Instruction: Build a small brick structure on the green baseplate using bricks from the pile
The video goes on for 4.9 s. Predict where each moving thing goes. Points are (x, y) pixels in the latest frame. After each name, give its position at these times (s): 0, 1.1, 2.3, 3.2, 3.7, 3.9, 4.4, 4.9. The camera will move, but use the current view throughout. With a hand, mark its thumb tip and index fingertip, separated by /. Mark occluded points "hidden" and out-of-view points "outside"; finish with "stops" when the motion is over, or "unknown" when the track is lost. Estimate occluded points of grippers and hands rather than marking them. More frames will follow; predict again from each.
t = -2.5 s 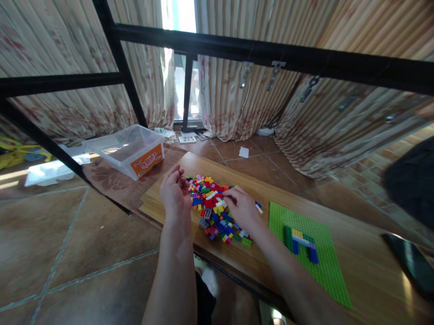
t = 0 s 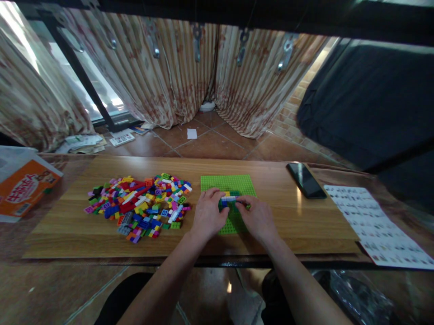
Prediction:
left hand: (225, 207)/(226, 195) (225, 207)/(226, 196) (230, 205)/(225, 195) (218, 198)/(220, 191) (217, 201)/(219, 195) (214, 205)/(217, 198) (204, 199)/(207, 194) (231, 218)/(237, 209)
right hand: (238, 203)/(235, 202) (233, 207)/(232, 201) (240, 208)/(240, 208) (238, 200)/(243, 197) (237, 201)/(240, 200) (236, 201)/(240, 200) (239, 197)/(241, 200) (244, 196)/(243, 201)

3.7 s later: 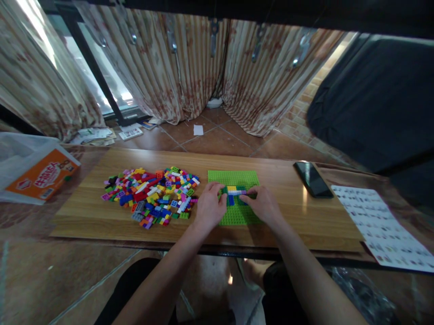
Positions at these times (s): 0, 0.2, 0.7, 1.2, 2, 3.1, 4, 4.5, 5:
left hand: (223, 195)/(225, 189) (220, 198)/(223, 192) (211, 193)/(214, 188) (237, 211)/(242, 203) (234, 209)/(242, 203) (202, 182)/(208, 176) (233, 218)/(244, 212) (231, 216)/(238, 213) (205, 201)/(212, 196)
right hand: (242, 196)/(245, 195) (242, 196)/(245, 195) (245, 192)/(246, 196) (250, 191)/(248, 196) (240, 193)/(244, 197) (253, 180)/(248, 191) (188, 209)/(184, 201) (173, 207)/(173, 204) (197, 191)/(191, 183)

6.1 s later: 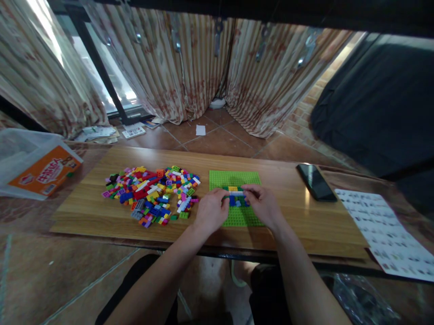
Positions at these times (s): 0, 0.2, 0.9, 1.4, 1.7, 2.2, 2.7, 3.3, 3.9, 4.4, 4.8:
left hand: (226, 199)/(231, 198) (225, 199)/(230, 197) (226, 200)/(230, 197) (226, 200)/(230, 198) (226, 200)/(230, 198) (226, 201)/(230, 198) (228, 203)/(233, 199) (229, 204)/(234, 199) (229, 204)/(233, 200) (229, 204)/(232, 199) (219, 193)/(224, 189)
right hand: (245, 193)/(240, 189) (240, 203)/(236, 195) (241, 198)/(236, 196) (240, 197)/(238, 194) (239, 198)/(236, 195) (241, 198)/(238, 196) (241, 198)/(238, 196) (241, 197)/(240, 194) (238, 193)/(243, 186) (237, 193)/(242, 186) (246, 184)/(245, 184)

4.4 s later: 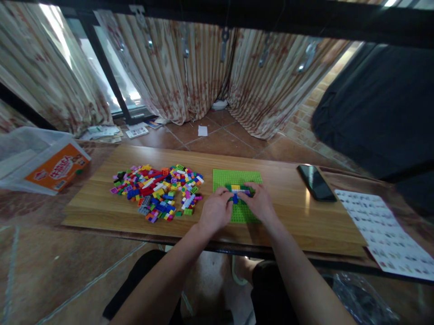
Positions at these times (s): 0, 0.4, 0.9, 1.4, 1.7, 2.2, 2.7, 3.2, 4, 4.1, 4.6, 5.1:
small lavender brick: hidden hidden hidden hidden hidden hidden hidden (208, 188) (237, 191) (237, 191) (239, 196) (239, 197)
left hand: (231, 202)/(235, 197) (222, 191)/(227, 187) (175, 174)/(179, 172) (161, 187)/(173, 175) (175, 182)/(180, 177) (176, 181)/(181, 175) (173, 181)/(178, 174) (210, 180)/(206, 175) (233, 192)/(235, 190) (231, 194)/(235, 192) (230, 196)/(233, 193) (230, 198)/(232, 193)
right hand: (239, 192)/(243, 186) (248, 183)/(247, 183) (243, 187)/(241, 188) (239, 189)/(238, 191) (237, 189)/(236, 192) (242, 186)/(240, 189) (258, 181)/(254, 184) (247, 184)/(245, 184) (242, 193)/(239, 195) (242, 195)/(239, 196) stops

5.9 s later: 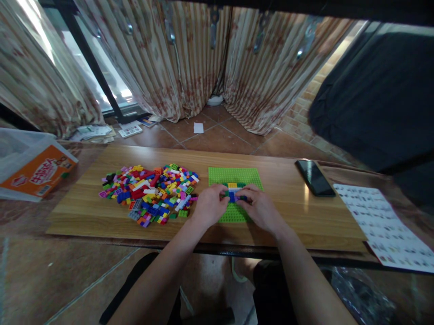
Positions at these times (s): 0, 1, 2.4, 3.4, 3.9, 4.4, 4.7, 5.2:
left hand: (226, 198)/(228, 192) (226, 199)/(229, 194) (236, 201)/(236, 201) (234, 200)/(234, 200) stops

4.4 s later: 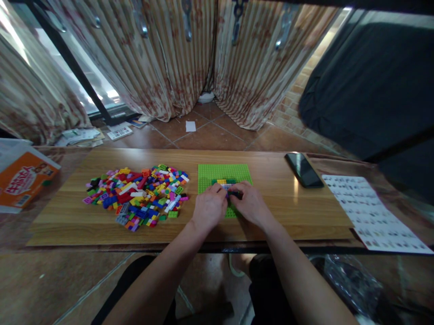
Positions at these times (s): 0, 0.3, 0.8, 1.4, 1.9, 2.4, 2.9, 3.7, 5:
left hand: (225, 198)/(225, 198) (224, 198)/(225, 197) (224, 197)/(225, 195) (224, 196)/(223, 195) (222, 195)/(223, 196) (222, 198)/(224, 198) (222, 201)/(226, 197) (213, 197)/(213, 172) (202, 182)/(201, 167)
right hand: (232, 196)/(227, 193) (230, 195)/(226, 192) (228, 195)/(224, 192) (229, 194)/(224, 194) (228, 195)/(225, 194) (231, 194)/(226, 198) (233, 190)/(228, 193) (241, 193)/(236, 177) (241, 174)/(242, 168)

